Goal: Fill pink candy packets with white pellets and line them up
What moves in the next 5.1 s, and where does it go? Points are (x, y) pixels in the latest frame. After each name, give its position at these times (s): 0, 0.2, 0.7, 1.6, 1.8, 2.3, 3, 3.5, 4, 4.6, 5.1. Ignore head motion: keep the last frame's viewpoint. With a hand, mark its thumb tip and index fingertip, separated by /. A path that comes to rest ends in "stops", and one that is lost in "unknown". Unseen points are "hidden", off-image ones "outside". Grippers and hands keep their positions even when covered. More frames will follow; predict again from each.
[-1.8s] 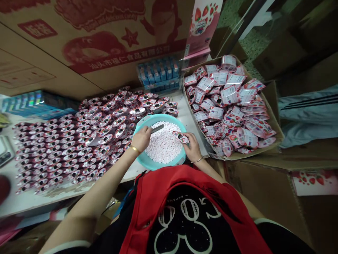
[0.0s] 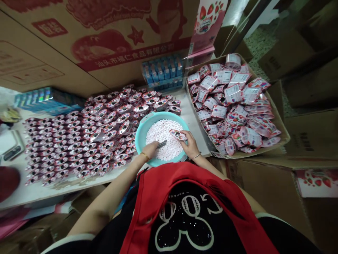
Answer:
narrow metal scoop: (161, 145) (163, 145) (162, 141) (121, 137) (123, 133) (164, 127) (165, 140) (165, 137) (160, 131) (168, 148) (165, 140)
pink candy packet: (178, 135) (180, 133) (173, 140) hidden hidden hidden hidden hidden hidden hidden hidden
pink candy packet: hidden hidden hidden hidden (215, 109) (217, 115) (187, 132) (177, 133) (181, 132) (191, 133) (182, 136)
left hand: (158, 148)/(160, 146) (162, 149)/(163, 146) (155, 145)/(158, 146) (119, 143)/(118, 138) (126, 143)/(122, 136) (160, 131)/(162, 129) (161, 146)/(162, 141) (159, 139)/(162, 134) (153, 137)/(154, 135) (165, 153)/(170, 150) (157, 145)/(160, 141)
right hand: (179, 139)/(179, 132) (180, 138)/(182, 131) (175, 143)/(172, 135) (191, 120)/(191, 116) (208, 109)/(217, 103) (215, 120)/(221, 109) (191, 129)/(189, 127) (181, 131)/(179, 129) (185, 133)/(186, 128) (191, 139)/(195, 129) (182, 142)/(185, 134)

